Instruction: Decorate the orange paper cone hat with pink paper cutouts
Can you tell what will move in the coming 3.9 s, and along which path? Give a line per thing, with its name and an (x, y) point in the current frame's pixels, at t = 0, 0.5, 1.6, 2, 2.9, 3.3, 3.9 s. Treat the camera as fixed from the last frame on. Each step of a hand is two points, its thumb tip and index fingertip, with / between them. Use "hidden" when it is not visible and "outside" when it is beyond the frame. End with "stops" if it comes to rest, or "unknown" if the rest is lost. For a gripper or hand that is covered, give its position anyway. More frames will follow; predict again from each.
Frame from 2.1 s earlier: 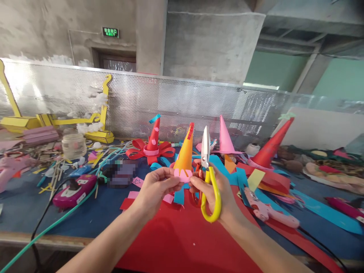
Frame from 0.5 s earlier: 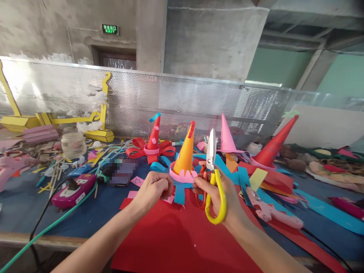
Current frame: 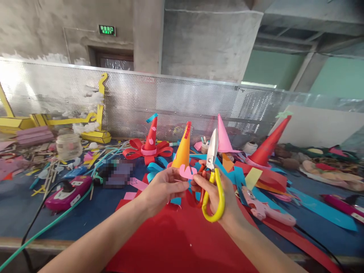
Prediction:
yellow and red handled scissors: (212, 174) (215, 176) (207, 180) (210, 182) (218, 188) (218, 188) hidden
small pink paper cutout: (188, 172) (183, 170) (172, 164) (172, 166) (173, 176) stops
left hand: (190, 186)/(186, 177) (186, 171)/(180, 170) (169, 161)/(170, 162) (171, 162)/(171, 166) (175, 168)/(175, 173) stops
right hand: (194, 172)/(200, 165) (203, 174)/(200, 168) (202, 178)/(199, 182) (203, 184)/(196, 183) (196, 181)/(193, 179) (196, 178)/(191, 167) unknown

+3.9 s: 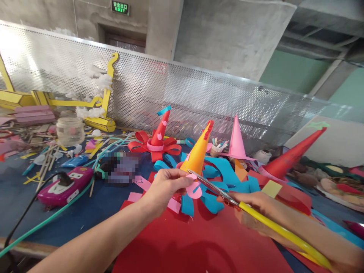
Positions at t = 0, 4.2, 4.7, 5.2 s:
small pink paper cutout: (193, 187) (195, 197) (195, 185) (189, 169)
left hand: (196, 178)/(195, 183) (200, 190)/(197, 191) (196, 181)/(195, 180) (191, 171)/(187, 166)

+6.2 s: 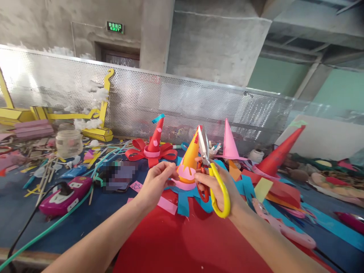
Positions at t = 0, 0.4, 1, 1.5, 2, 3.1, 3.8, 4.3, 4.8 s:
yellow and red handled scissors: (209, 171) (211, 171) (211, 172) (211, 175) (210, 175) (206, 179) (207, 178) (212, 181) (210, 182)
left hand: (177, 166)/(174, 174) (182, 173)/(179, 170) (181, 171)/(178, 169) (181, 172)/(179, 169) (184, 175)/(181, 170) (181, 172)/(181, 174) (185, 180)/(182, 175) (174, 162)/(180, 170) (186, 182)/(183, 174)
right hand: (195, 173)/(197, 164) (196, 169)/(198, 161) (196, 172)/(198, 161) (193, 172)/(199, 164) (193, 174)/(197, 164) (189, 180)/(192, 169) (191, 179)/(194, 167) stops

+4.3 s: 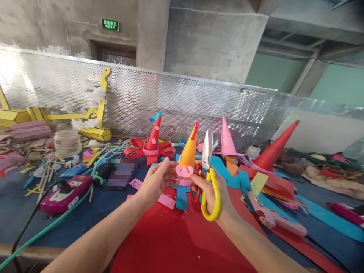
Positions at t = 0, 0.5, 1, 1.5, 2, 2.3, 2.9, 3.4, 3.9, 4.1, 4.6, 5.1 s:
yellow and red handled scissors: (208, 174) (206, 175) (216, 195) (201, 236) (192, 232) (181, 223) stops
small pink paper cutout: (184, 171) (183, 171) (171, 162) (178, 153) (181, 157) (179, 157) (188, 167) (183, 167) (184, 169) (184, 168) (185, 168) (198, 156)
left hand: (171, 158)/(178, 166) (183, 176)/(181, 170) (171, 166)/(167, 161) (178, 157)/(175, 153) (181, 160)/(176, 158) (179, 158)/(175, 156) (187, 169)/(183, 166) (183, 167)/(179, 167) (183, 169)/(180, 166) (183, 169)/(180, 167) (183, 170)/(181, 167) (186, 152)/(184, 143)
right hand: (191, 172)/(196, 164) (189, 174)/(196, 165) (201, 196)/(200, 184) (215, 245)/(189, 228) (204, 251)/(188, 231) (191, 236)/(180, 219) (187, 166)/(186, 170) (191, 164)/(186, 172) (185, 169)/(183, 174) (186, 169)/(184, 172) (187, 168)/(186, 173) (199, 157)/(200, 160)

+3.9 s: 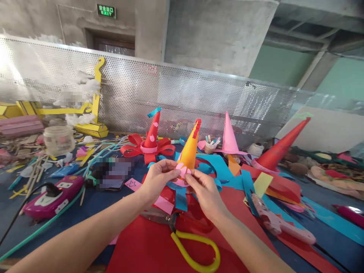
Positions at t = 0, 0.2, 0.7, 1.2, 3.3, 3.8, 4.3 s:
small pink paper cutout: (183, 171) (183, 170) (185, 170) (199, 157) hidden (207, 154) (202, 158)
orange cone hat with blue loops: (189, 152) (189, 152) (189, 152) (189, 152) (186, 159) (186, 157) (193, 157)
left hand: (182, 171)/(179, 168) (183, 171)/(179, 168) (183, 172)/(180, 168) (187, 152)/(183, 141) (194, 134)/(202, 148) (196, 156)/(198, 147) (198, 160)/(193, 144)
right hand: (185, 172)/(183, 177) (185, 172)/(183, 173) (187, 171)/(185, 175) (201, 158)/(201, 161) (209, 155)/(214, 155) (208, 157)/(210, 158) (204, 160)/(204, 162)

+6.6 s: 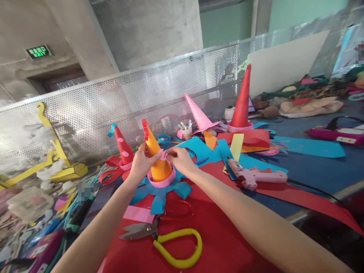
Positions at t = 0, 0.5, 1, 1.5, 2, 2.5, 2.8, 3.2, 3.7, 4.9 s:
small pink paper cutout: (163, 155) (161, 153) (160, 153) (159, 153) (159, 151) (162, 149) (161, 141) (163, 126) (156, 154) (154, 157)
orange cone hat with blue loops: (158, 159) (157, 159) (156, 159) (156, 160) (158, 157) (156, 152) (150, 149) (150, 152) (150, 160) (151, 161)
left hand: (160, 154)/(154, 147) (161, 154)/(154, 146) (158, 152)/(152, 147) (159, 153)/(155, 147) (160, 150)/(156, 143) (159, 147)/(158, 138) (151, 143)/(150, 128) (148, 149)/(153, 135) (148, 162)/(154, 144) (151, 157)/(151, 150)
right hand: (163, 154)/(164, 155) (168, 153)/(163, 153) (169, 155)/(163, 155) (170, 161)/(160, 156) (173, 158)/(162, 155) (165, 158)/(164, 151) (160, 145)/(165, 149) (163, 134)/(171, 137) (152, 157)/(158, 158) (155, 161)/(157, 154)

